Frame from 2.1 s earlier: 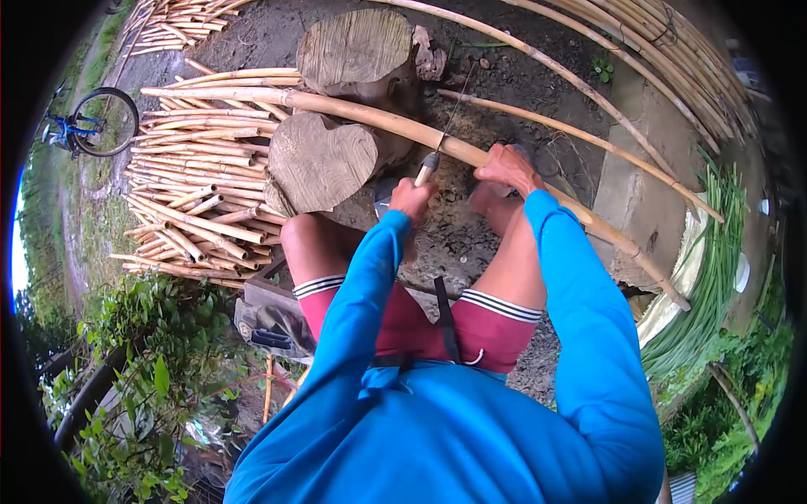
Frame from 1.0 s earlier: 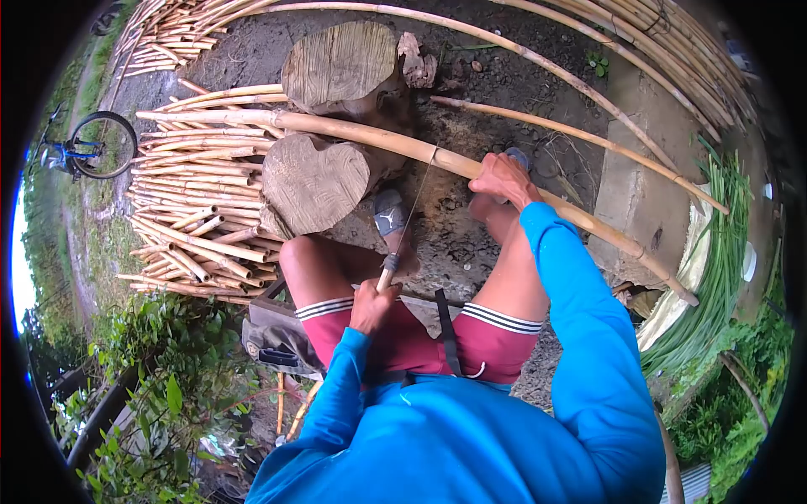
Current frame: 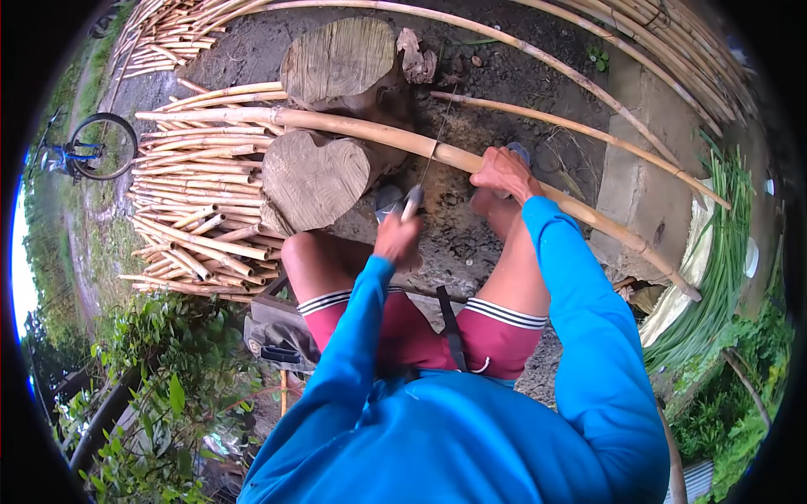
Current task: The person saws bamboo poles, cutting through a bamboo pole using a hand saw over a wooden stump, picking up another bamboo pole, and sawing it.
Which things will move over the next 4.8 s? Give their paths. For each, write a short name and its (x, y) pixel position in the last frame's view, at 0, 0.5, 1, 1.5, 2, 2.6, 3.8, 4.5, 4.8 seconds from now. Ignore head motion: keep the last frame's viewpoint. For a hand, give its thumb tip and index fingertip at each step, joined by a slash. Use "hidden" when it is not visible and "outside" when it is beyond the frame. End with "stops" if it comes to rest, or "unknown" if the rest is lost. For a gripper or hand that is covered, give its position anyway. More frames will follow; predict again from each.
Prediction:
hand saw with wooden handle: (424, 176) (430, 157) (429, 163) (420, 180) (416, 190) (404, 227) (429, 160) (407, 216) (413, 197)
left hand: (417, 222)/(411, 231) (423, 213)/(416, 214) (417, 223)/(413, 220) (411, 246)/(405, 239) (408, 245)/(405, 243) (401, 267)/(397, 269) (421, 213)/(416, 216) (401, 268)/(397, 270) (409, 261)/(401, 254)

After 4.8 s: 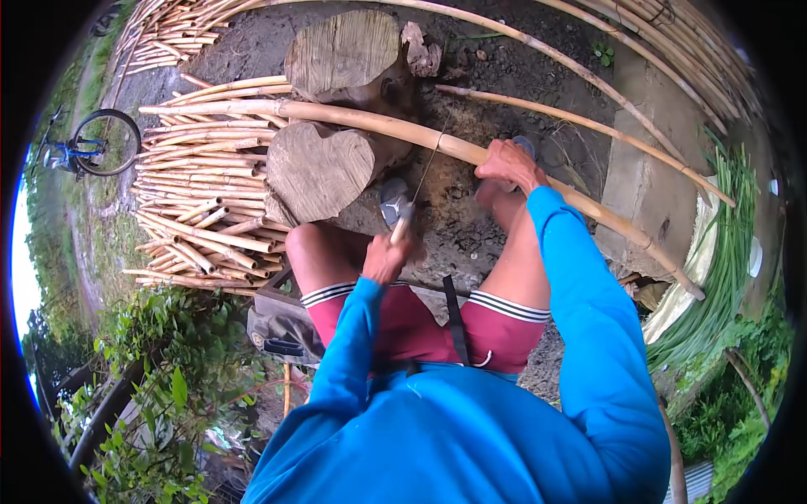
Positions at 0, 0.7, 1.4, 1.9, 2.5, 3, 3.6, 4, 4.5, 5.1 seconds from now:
hand saw with wooden handle: (417, 189) (415, 200) (419, 194) (418, 194) (406, 195) (402, 206) (361, 199) (395, 185) (403, 185) (404, 187)
thick bamboo pole: (469, 152) (469, 153) (465, 149) (462, 149) (458, 149) (444, 146) (469, 146) (471, 148) (466, 147) (459, 148)
left hand: (414, 253)/(405, 245) (408, 252)/(404, 256) (413, 234)/(408, 236) (418, 244)/(411, 248) (401, 259)/(393, 251) (393, 265)/(382, 268) (370, 249)/(370, 258) (404, 233)/(400, 241) (398, 229)/(398, 236) (403, 235)/(399, 236)

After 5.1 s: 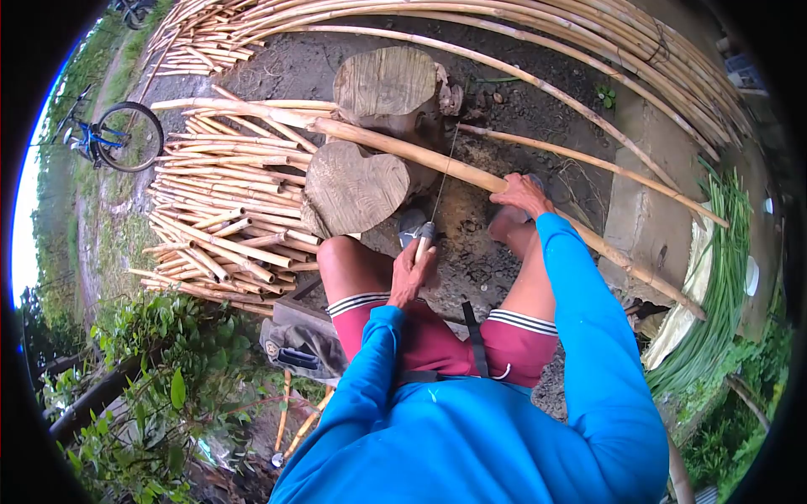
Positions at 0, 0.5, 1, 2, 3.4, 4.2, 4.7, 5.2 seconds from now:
hand saw with wooden handle: (435, 208) (432, 205) (460, 195) (441, 244) (440, 235) (449, 205) (439, 231) (436, 244)
left hand: (432, 251)/(427, 254) (431, 247)/(428, 251) (454, 236)/(448, 244) (437, 285)/(429, 288) (434, 280)/(432, 276) (442, 253)/(432, 247) (430, 273)/(424, 273) (434, 285)/(428, 287)

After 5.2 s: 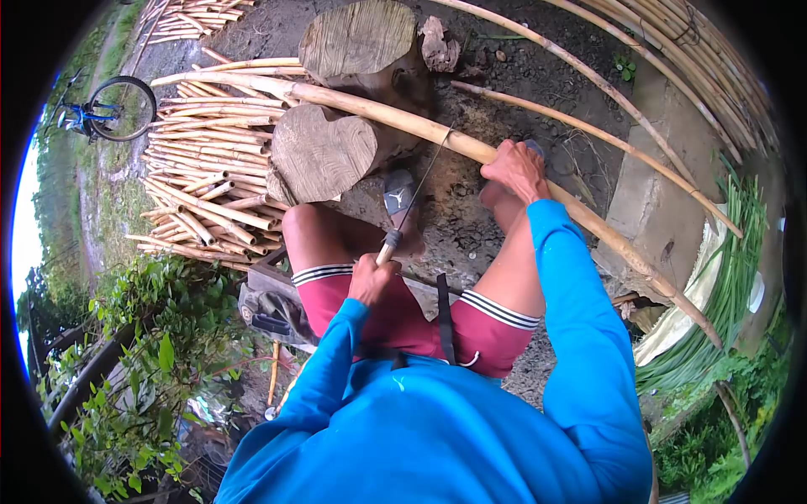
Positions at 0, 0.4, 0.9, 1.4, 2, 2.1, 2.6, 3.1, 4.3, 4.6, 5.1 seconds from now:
hand saw with wooden handle: (406, 214) (406, 203) (440, 143) (441, 137) (438, 145) (427, 163) (403, 200) (409, 195) (411, 193) (438, 143) (416, 178)
left hand: (400, 260)/(396, 260) (399, 252)/(389, 247) (433, 182)/(422, 179) (431, 182)/(426, 184) (427, 187)/(420, 193) (413, 209)/(405, 208) (392, 249)/(387, 245) (404, 232)/(395, 233) (399, 240)/(397, 233) (421, 190)/(412, 193) (403, 228)/(396, 225)

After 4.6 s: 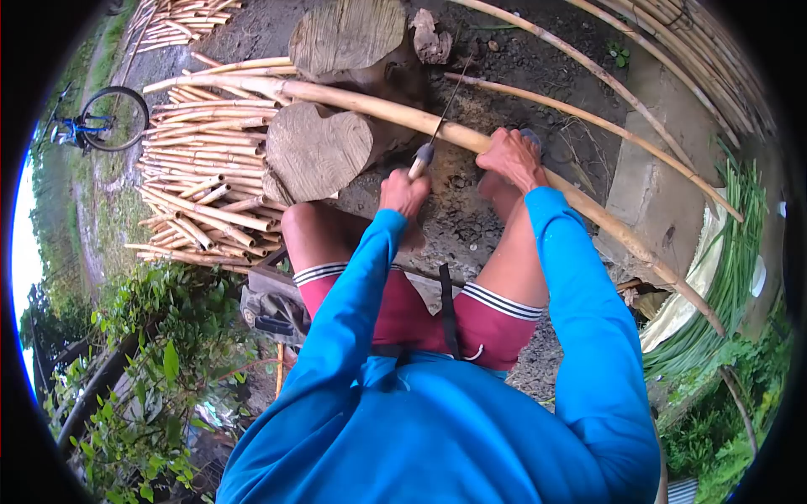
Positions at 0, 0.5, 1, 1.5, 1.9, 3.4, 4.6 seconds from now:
hand saw with wooden handle: (434, 136) (413, 172) (402, 202) (401, 208) (400, 208) (408, 198) (402, 207)
left hand: (419, 183)/(410, 188) (402, 223)/(395, 220) (397, 242)/(391, 239) (394, 254)/(392, 249) (392, 256)/(389, 254) (401, 244)/(394, 242) (394, 257)/(392, 251)

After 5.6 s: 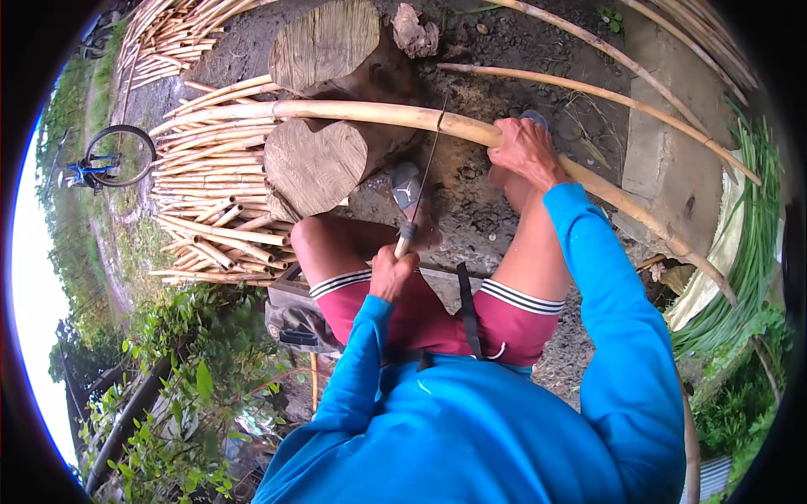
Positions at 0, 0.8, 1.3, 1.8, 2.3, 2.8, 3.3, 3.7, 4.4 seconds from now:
hand saw with wooden handle: (417, 204) (444, 169) (398, 184) (385, 191) (399, 215) (342, 187) (320, 201) (308, 190) (242, 232)
thick bamboo pole: (477, 131) (590, 164) (641, 286) (413, 478) (203, 240) (418, 272) (396, 260) (361, 219) (224, 161)
left hand: (415, 256)/(413, 248) (434, 215)/(425, 217) (402, 241)/(400, 245) (394, 241)/(395, 249) (408, 236)/(430, 225) (374, 222)/(406, 233) (334, 232)/(361, 245) (327, 227)/(352, 237) (265, 237)/(275, 237)
right hand: (501, 149)/(502, 132) (548, 153)/(555, 136) (638, 253)/(642, 250) (243, 431)/(344, 456) (88, 325)/(106, 301) (136, 277)/(131, 232) (568, 242)/(579, 218) (655, 254)/(665, 237) (264, 155)/(289, 149)

